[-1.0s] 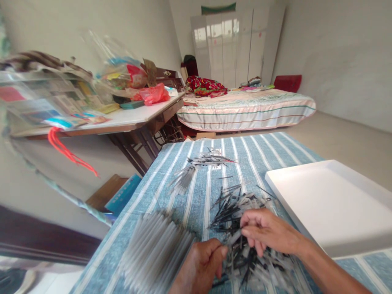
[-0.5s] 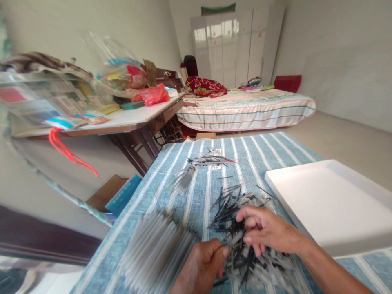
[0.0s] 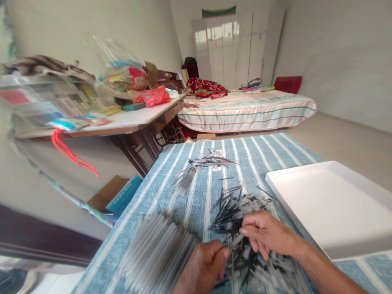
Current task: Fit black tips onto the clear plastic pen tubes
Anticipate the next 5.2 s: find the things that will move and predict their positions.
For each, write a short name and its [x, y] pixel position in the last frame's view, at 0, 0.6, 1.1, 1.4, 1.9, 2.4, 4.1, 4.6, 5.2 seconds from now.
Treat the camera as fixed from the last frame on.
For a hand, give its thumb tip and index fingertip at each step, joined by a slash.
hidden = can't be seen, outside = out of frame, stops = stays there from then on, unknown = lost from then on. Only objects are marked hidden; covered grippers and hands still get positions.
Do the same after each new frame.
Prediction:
clear plastic pen tube: [235, 242] [234, 240] [228, 241] [196, 228] [215, 215] [161, 189] hidden hidden hidden
left hand: [230, 249]/[225, 277] [228, 246]/[226, 273] [222, 248]/[217, 274] [200, 233]/[197, 250] [220, 216]/[218, 216] [163, 202]/[162, 205] [206, 191]/[203, 188] [227, 247]/[228, 255] [224, 253]/[226, 263]
right hand: [241, 230]/[249, 239] [244, 231]/[243, 228] [249, 215]/[254, 225] [258, 200]/[267, 213] [227, 247]/[238, 265] [232, 249]/[242, 259] [250, 209]/[249, 217] [246, 217]/[257, 233] [243, 226]/[251, 238]

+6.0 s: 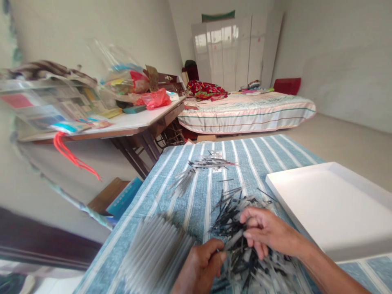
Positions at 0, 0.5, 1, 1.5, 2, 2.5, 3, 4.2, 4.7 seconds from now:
clear plastic pen tube: [233, 240] [235, 241] [233, 240] [186, 228] [217, 218] [159, 201] hidden hidden hidden
left hand: [225, 254]/[227, 267] [226, 254]/[226, 269] [226, 251]/[226, 266] [191, 234]/[190, 238] [226, 221]/[226, 222] [179, 203]/[180, 212] [146, 251]/[147, 256] [199, 181]/[196, 176] [226, 259]/[232, 259]
right hand: [242, 231]/[244, 231] [243, 227]/[248, 235] [244, 227]/[247, 233] [258, 200]/[265, 212] [232, 252]/[239, 274] [223, 284]/outside [249, 221]/[255, 222] [252, 212]/[253, 220] [247, 215]/[261, 235]

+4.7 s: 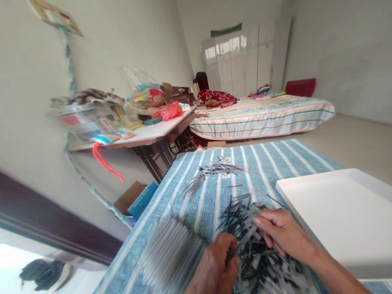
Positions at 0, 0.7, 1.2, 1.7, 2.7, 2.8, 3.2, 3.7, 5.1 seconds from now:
clear plastic pen tube: [244, 241] [242, 247] [242, 246] [243, 247] [243, 245] [244, 247] [190, 225] [225, 219] hidden
left hand: [233, 259]/[239, 260] [234, 259]/[235, 275] [236, 258]/[237, 274] [236, 258]/[238, 275] [237, 258]/[236, 277] [235, 260]/[235, 279] [193, 235]/[194, 237] [233, 225]/[234, 223] [187, 198]/[186, 198]
right hand: [253, 219]/[267, 239] [251, 237]/[258, 247] [250, 235]/[256, 243] [250, 241]/[252, 239] [250, 234]/[256, 242] [251, 234]/[260, 243] [261, 208]/[267, 218] [238, 249]/[246, 264] [257, 220]/[260, 227]

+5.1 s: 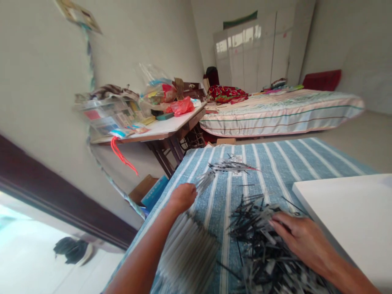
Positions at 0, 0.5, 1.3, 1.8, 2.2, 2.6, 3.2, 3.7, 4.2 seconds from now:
left hand: [198, 193]/[196, 192] [216, 183]/[214, 179] [246, 255]/[247, 266] [245, 259]/[244, 272] [245, 256]/[242, 273] [246, 256]/[242, 274] [247, 255]/[243, 275] [248, 259]/[251, 280] [251, 257]/[247, 280]
right hand: [272, 222]/[274, 229] [273, 220]/[274, 229] [263, 236]/[274, 252] [262, 235]/[272, 254] [263, 240]/[268, 249] [262, 241]/[264, 243] [262, 239]/[268, 247] [268, 240]/[270, 240] [264, 233]/[273, 248]

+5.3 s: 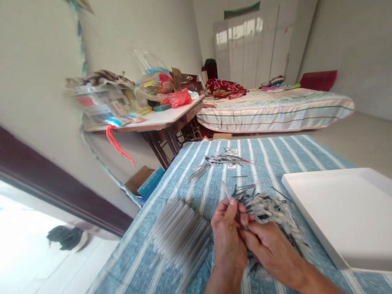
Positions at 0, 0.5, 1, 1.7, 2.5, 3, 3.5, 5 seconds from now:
clear plastic pen tube: [232, 201] [196, 177] hidden hidden hidden hidden hidden hidden
left hand: [236, 199]/[237, 207] [199, 185]/[201, 189] [189, 236]/[189, 241] unknown
right hand: [242, 230]/[242, 246] [245, 230]/[251, 244] [257, 209]/[260, 207] [260, 206]/[257, 211] [252, 212]/[268, 232] [249, 219]/[255, 227] [249, 220]/[250, 225] [251, 217]/[254, 221]

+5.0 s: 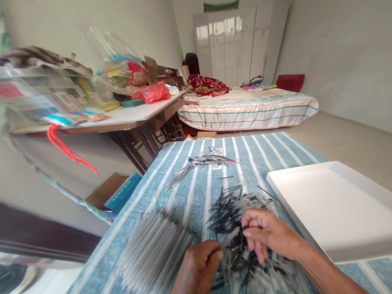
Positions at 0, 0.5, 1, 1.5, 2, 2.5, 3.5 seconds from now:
clear plastic pen tube: [229, 239] [230, 242] [194, 220] [221, 222] hidden hidden hidden
left hand: [221, 252]/[222, 268] [219, 254]/[220, 271] [199, 230]/[200, 228] [227, 224]/[228, 231] [186, 233]/[186, 241] [179, 285]/[180, 289] [207, 168]/[206, 163]
right hand: [241, 228]/[245, 232] [245, 217]/[251, 229] [249, 209]/[248, 214] [233, 254]/[238, 281] [242, 233]/[245, 244] [248, 217]/[249, 215] [252, 207]/[248, 212]

